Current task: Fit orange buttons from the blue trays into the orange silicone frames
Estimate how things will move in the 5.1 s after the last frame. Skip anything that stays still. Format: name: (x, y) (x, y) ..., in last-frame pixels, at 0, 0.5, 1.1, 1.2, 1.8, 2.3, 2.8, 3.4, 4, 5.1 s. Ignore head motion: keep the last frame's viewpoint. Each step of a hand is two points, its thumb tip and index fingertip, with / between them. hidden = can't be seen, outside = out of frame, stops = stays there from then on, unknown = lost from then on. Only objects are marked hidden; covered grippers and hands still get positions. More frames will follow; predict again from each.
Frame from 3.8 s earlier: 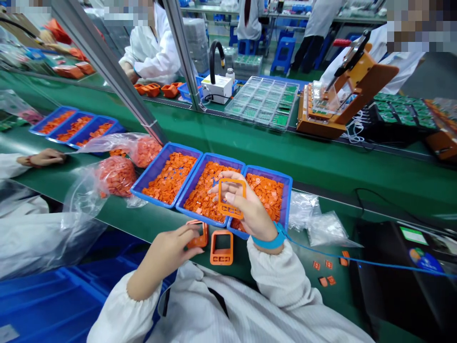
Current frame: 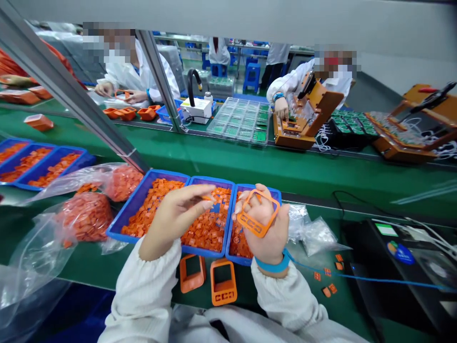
orange silicone frame: (258, 212) (241, 215) (227, 225) (227, 226) (227, 226) (227, 231) (254, 202) (252, 204) (254, 202) (243, 205)
left hand: (214, 202)/(211, 196) (226, 200)/(225, 207) (222, 198)/(219, 205) (223, 199)/(219, 205) (227, 200)/(228, 213) (223, 203)/(228, 215) (207, 235)/(216, 222) (211, 233)/(214, 228) (217, 216)/(219, 220) (234, 211)/(234, 213)
right hand: (290, 201)/(258, 188) (245, 246)/(252, 213) (206, 262)/(229, 242) (205, 264)/(228, 245) (208, 262)/(229, 244) (211, 271)/(231, 248) (267, 217)/(269, 199) (268, 212)/(265, 195) (270, 206)/(265, 194) (258, 201)/(245, 191)

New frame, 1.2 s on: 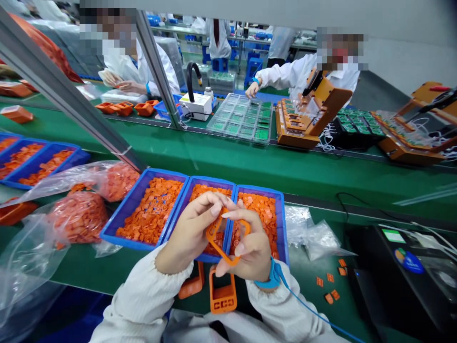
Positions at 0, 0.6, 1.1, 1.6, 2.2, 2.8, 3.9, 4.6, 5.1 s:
orange silicone frame: (228, 235) (228, 235) (228, 242) (258, 210) (256, 211) (258, 209) (245, 211) (246, 213) (245, 215)
left hand: (224, 205)/(219, 211) (229, 207)/(229, 221) (224, 210)/(229, 222) (206, 238)/(215, 223) (211, 235)/(214, 230) (217, 218)/(219, 222) (236, 218)/(235, 219) (243, 222)/(244, 223) (245, 225)/(246, 230)
right hand: (204, 276)/(230, 256) (207, 274)/(230, 255) (210, 287)/(233, 262) (274, 228)/(275, 206) (275, 223)/(270, 202) (276, 215)/(270, 199) (263, 208)/(248, 196) (262, 205)/(242, 198) (261, 205)/(241, 202)

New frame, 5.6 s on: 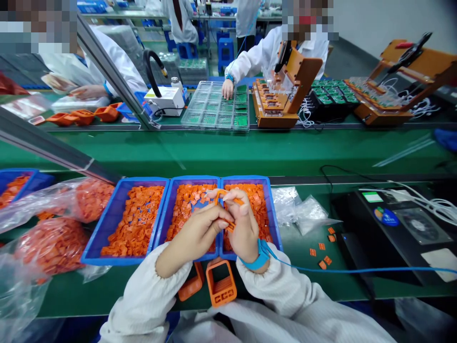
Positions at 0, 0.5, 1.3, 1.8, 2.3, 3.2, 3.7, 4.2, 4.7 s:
orange silicone frame: (228, 210) (243, 199) (260, 191) (272, 189) (266, 191) (270, 205) (246, 215) (179, 292) (184, 281)
small orange button: hidden hidden hidden hidden (250, 220) (253, 197) hidden hidden hidden
left hand: (226, 219)/(230, 225) (226, 218)/(227, 207) (235, 225)/(234, 230) (242, 220)/(247, 220) (256, 221)/(250, 214) (263, 214)/(255, 214) (235, 232)/(243, 228) (191, 298)/(191, 297) (198, 295)/(199, 285)
right hand: (244, 204)/(224, 202) (267, 186)/(244, 186) (287, 175)/(264, 175) (300, 173)/(276, 172) (288, 174)/(272, 175) (287, 205)/(275, 207) (256, 194)/(245, 197) (248, 186)/(240, 193) (245, 188)/(240, 195)

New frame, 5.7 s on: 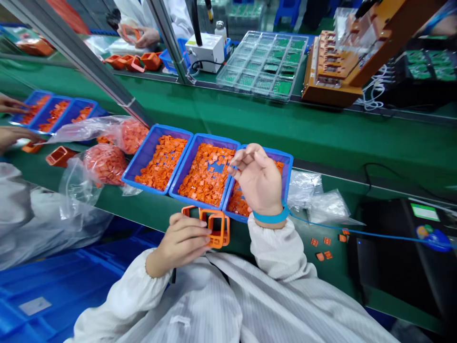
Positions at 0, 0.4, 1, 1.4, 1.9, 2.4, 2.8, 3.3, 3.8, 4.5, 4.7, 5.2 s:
orange silicone frame: (213, 228) (213, 184) (244, 169) (249, 162) (246, 159) (231, 155) (231, 155) (236, 155) (230, 166) (229, 175) (231, 161) (237, 157)
small orange button: hidden hidden hidden hidden (200, 170) (217, 151) (221, 149) (220, 148) hidden hidden hidden hidden
left hand: (208, 241)/(209, 242) (204, 206)/(199, 209) (175, 171)/(165, 167) (170, 163)/(166, 166) (204, 175)/(206, 168) (212, 155)/(213, 154) (219, 153)/(219, 146) (219, 158)/(218, 153) (221, 165)/(217, 167) (224, 173)/(217, 180) (223, 172)/(222, 174) (212, 191)/(216, 187)
right hand: (251, 152)/(247, 154) (203, 182)/(197, 166) (250, 153)/(236, 147) (259, 146)/(243, 144) (273, 146)/(248, 140) (227, 175)/(241, 149) (221, 181)/(242, 156) (224, 192)/(246, 160) (220, 214)/(230, 166) (220, 214)/(223, 176) (226, 195)/(232, 162) (231, 179)/(241, 151)

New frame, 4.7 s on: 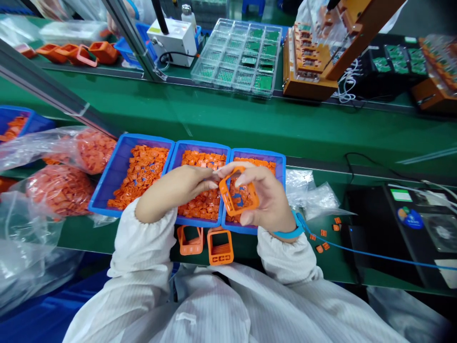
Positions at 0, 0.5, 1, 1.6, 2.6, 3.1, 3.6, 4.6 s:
orange silicone frame: (239, 191) (243, 183) (240, 182) (243, 181) stops
left hand: (218, 186)/(216, 187) (206, 203)/(209, 198) (212, 189)/(209, 192) (205, 190)/(213, 190) (206, 189)/(212, 192) (207, 185)/(218, 181) (211, 184)/(216, 184) (215, 185)/(214, 188)
right hand: (236, 232)/(236, 187) (238, 209)/(243, 172) (236, 207)/(240, 172) (239, 201)/(243, 169) (236, 200)/(241, 168) (237, 200)/(242, 169) (237, 200)/(241, 168) (239, 196)/(241, 167)

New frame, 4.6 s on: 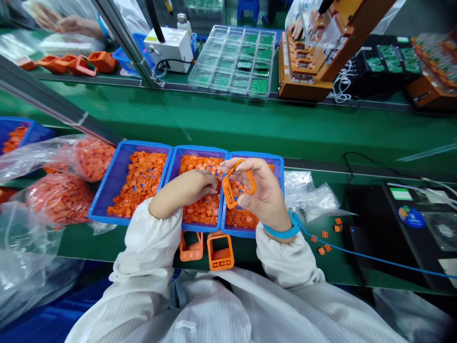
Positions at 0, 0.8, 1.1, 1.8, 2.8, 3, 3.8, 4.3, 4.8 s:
orange silicone frame: (239, 183) (235, 183) (236, 182) (232, 184) (289, 174) (313, 181) (372, 205) (373, 214) (357, 205)
small orange button: hidden hidden hidden hidden hidden hidden (333, 213) (333, 220) (320, 212)
small orange button: hidden (210, 180) (211, 183) hidden hidden hidden (348, 224) (348, 231) (335, 222)
left hand: (214, 188)/(213, 191) (212, 183)/(214, 176) (213, 183)/(212, 181) (229, 191)/(229, 197) (241, 199)/(243, 193) (242, 213)/(240, 214) outside (239, 330)/(235, 336) (245, 328)/(254, 327)
right hand: (235, 201)/(237, 171) (233, 200)/(237, 171) (240, 192)/(238, 167) (252, 167)/(226, 161) (331, 157)/(292, 149) (373, 165)/(323, 154) outside/(388, 172) outside/(385, 175) outside/(379, 176)

